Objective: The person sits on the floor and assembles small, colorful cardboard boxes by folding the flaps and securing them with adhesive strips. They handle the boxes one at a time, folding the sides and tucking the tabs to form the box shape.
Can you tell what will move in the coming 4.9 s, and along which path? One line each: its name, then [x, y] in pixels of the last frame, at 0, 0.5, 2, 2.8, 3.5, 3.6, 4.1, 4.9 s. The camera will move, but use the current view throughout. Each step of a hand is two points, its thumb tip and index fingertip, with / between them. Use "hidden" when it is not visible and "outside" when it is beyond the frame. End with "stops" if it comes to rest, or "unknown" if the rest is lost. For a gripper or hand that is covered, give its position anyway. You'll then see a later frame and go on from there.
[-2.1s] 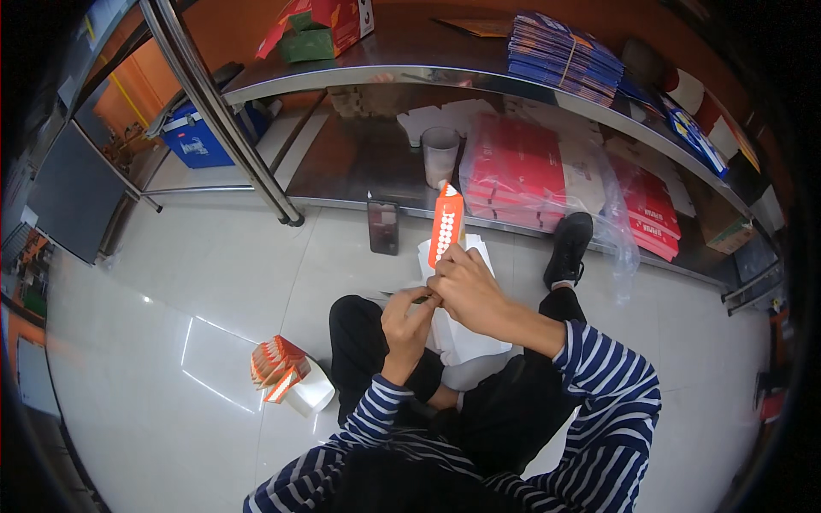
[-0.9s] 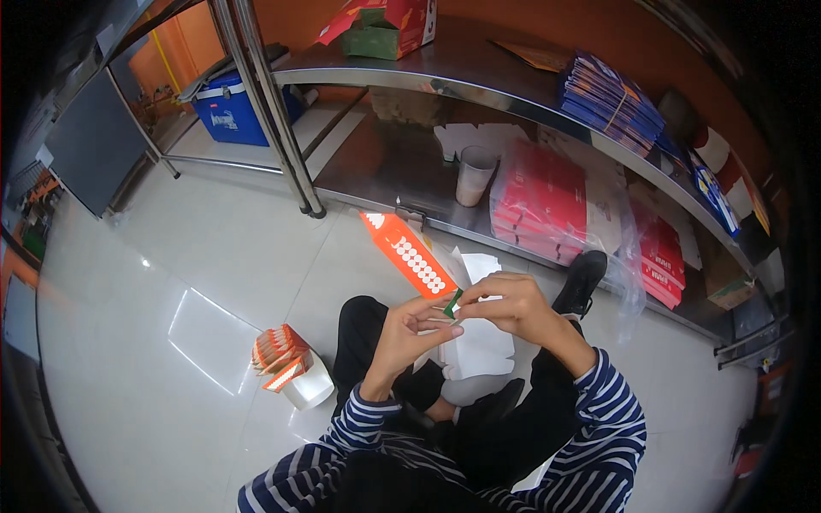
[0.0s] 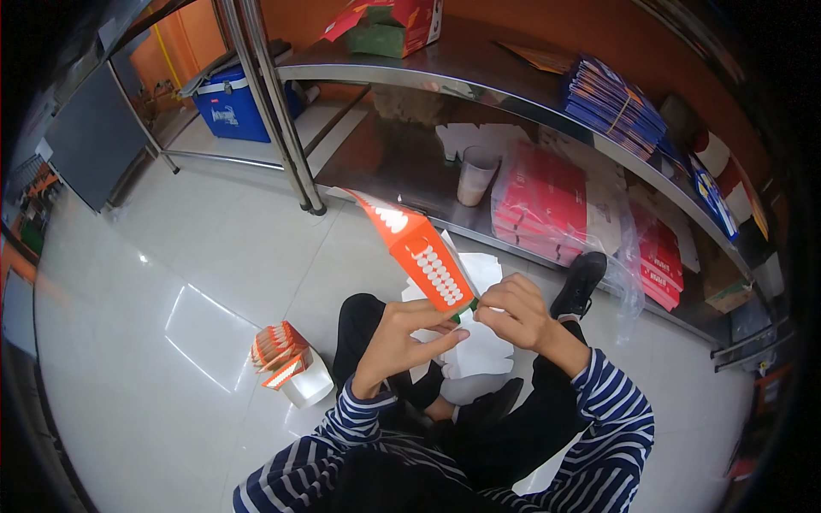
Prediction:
colorful cardboard food box: [426, 265] [407, 259] [415, 263] [440, 284] [428, 263] [430, 256] [444, 260] [471, 248]
left hand: [460, 336]/[462, 308] [463, 296]/[452, 264] [448, 295]/[433, 261] [421, 328]/[416, 302] unknown
right hand: [482, 318]/[478, 310] [461, 288]/[466, 277] [462, 269]/[468, 253] [447, 338]/[448, 316] [433, 309]/[435, 294] [437, 305]/[440, 291] [478, 297]/[480, 278] [467, 318]/[469, 313]

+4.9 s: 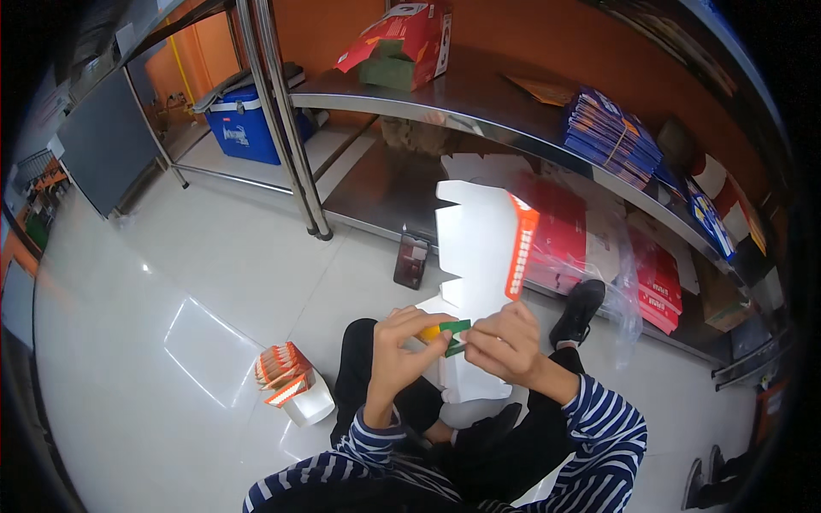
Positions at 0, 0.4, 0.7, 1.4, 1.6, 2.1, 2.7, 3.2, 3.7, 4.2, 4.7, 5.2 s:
colorful cardboard food box: [472, 276] [472, 284] [468, 275] [475, 285] [462, 278] [463, 324] [466, 295] [462, 281] [458, 280] [459, 274] [459, 273] [456, 266]
left hand: [444, 335]/[449, 320] [448, 362]/[454, 344] [452, 355]/[458, 338] [463, 352]/[456, 319] [415, 316]/[373, 266] [456, 323]/[455, 303] [464, 332]/[461, 324] [459, 333]/[460, 322] stops
right hand: [467, 342]/[470, 337] [479, 360]/[475, 358] [480, 352]/[475, 350] [469, 342]/[471, 335] [481, 318]/[483, 309] [487, 306]/[480, 281] [485, 318]/[479, 303] [479, 340]/[471, 312] [471, 335]/[473, 310] [475, 331]/[478, 307] [472, 330]/[476, 313] [474, 332]/[476, 323]

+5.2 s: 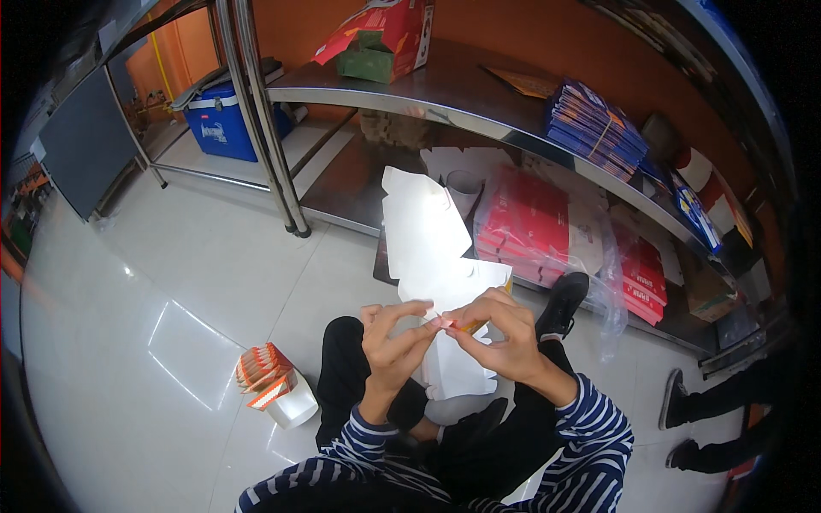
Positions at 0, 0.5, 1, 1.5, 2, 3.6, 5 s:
colorful cardboard food box: [436, 263] [412, 259] [404, 260] [434, 300] [422, 295] [420, 272] [443, 277]
left hand: [438, 327]/[439, 323] [436, 341]/[437, 340] [437, 339]/[441, 316] [425, 326]/[395, 281] [404, 320]/[403, 313] [449, 315]/[442, 312] [440, 266]/[426, 229]
right hand: [456, 330]/[458, 321] [463, 336]/[465, 332] [458, 341]/[461, 330] [485, 300]/[482, 270] [474, 331]/[456, 312] [463, 334]/[462, 329] [474, 300]/[480, 274]

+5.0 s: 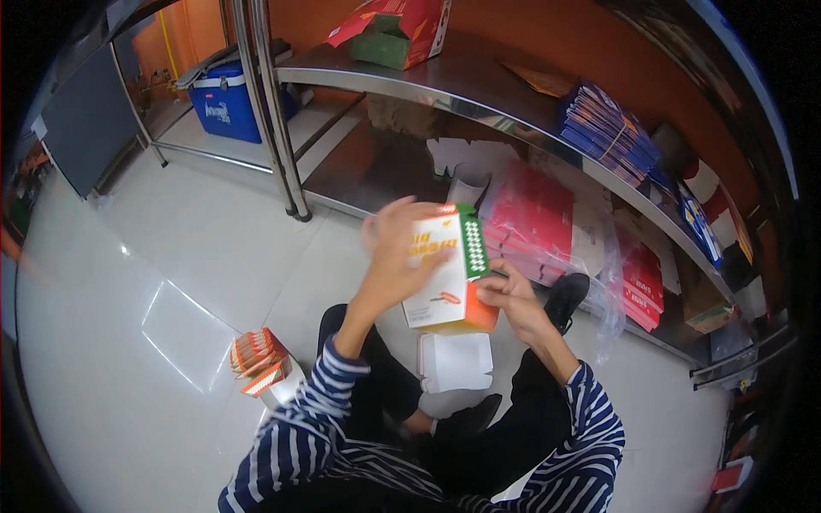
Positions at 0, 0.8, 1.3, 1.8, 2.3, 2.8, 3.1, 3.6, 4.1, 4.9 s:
colorful cardboard food box: [445, 269] [444, 274] [481, 338] [436, 313] [422, 324] [453, 276] [467, 270] [469, 258] [465, 257] [451, 332]
left hand: [443, 258]/[430, 219] [451, 327]/[453, 320] [428, 305]/[442, 264] [427, 285]/[421, 281] [414, 285]/[406, 273] [432, 323]/[437, 305] [435, 328]/[440, 309] [444, 327]/[448, 309] [445, 329]/[452, 310] [431, 344]/[443, 305]
right hand: [475, 294]/[482, 267] [491, 274]/[512, 226] [496, 290]/[492, 244] [467, 296]/[455, 296] [449, 315]/[448, 302] [455, 327]/[451, 311] [455, 335]/[449, 322] [461, 330]/[456, 321] [464, 325]/[459, 316] [439, 329]/[435, 320]

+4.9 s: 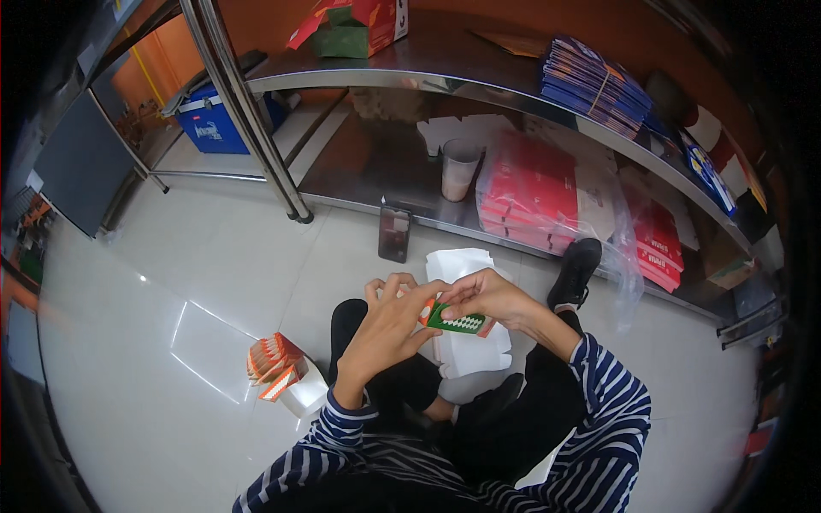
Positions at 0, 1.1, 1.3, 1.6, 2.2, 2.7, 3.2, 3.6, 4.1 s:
colorful cardboard food box: [455, 315] [425, 327] [427, 326] [432, 326] [352, 401] [334, 407] [290, 387] stops
nested stack of folded boxes: [283, 373] [283, 373] [283, 373] [283, 373] [283, 373] [282, 372] [273, 360] stops
left hand: [435, 330]/[442, 288] [385, 271]/[387, 267] [391, 275]/[392, 268] [405, 287]/[402, 277] [295, 410]/[272, 353] [283, 363]/[268, 348] [274, 351]/[266, 353] stops
right hand: [443, 313]/[439, 304] [464, 255]/[461, 236] [455, 265]/[449, 261] [454, 265]/[452, 257] [361, 358]/[355, 356] [368, 383]/[347, 386] [303, 359]/[289, 359] [301, 366]/[290, 363] [313, 384]/[312, 376]

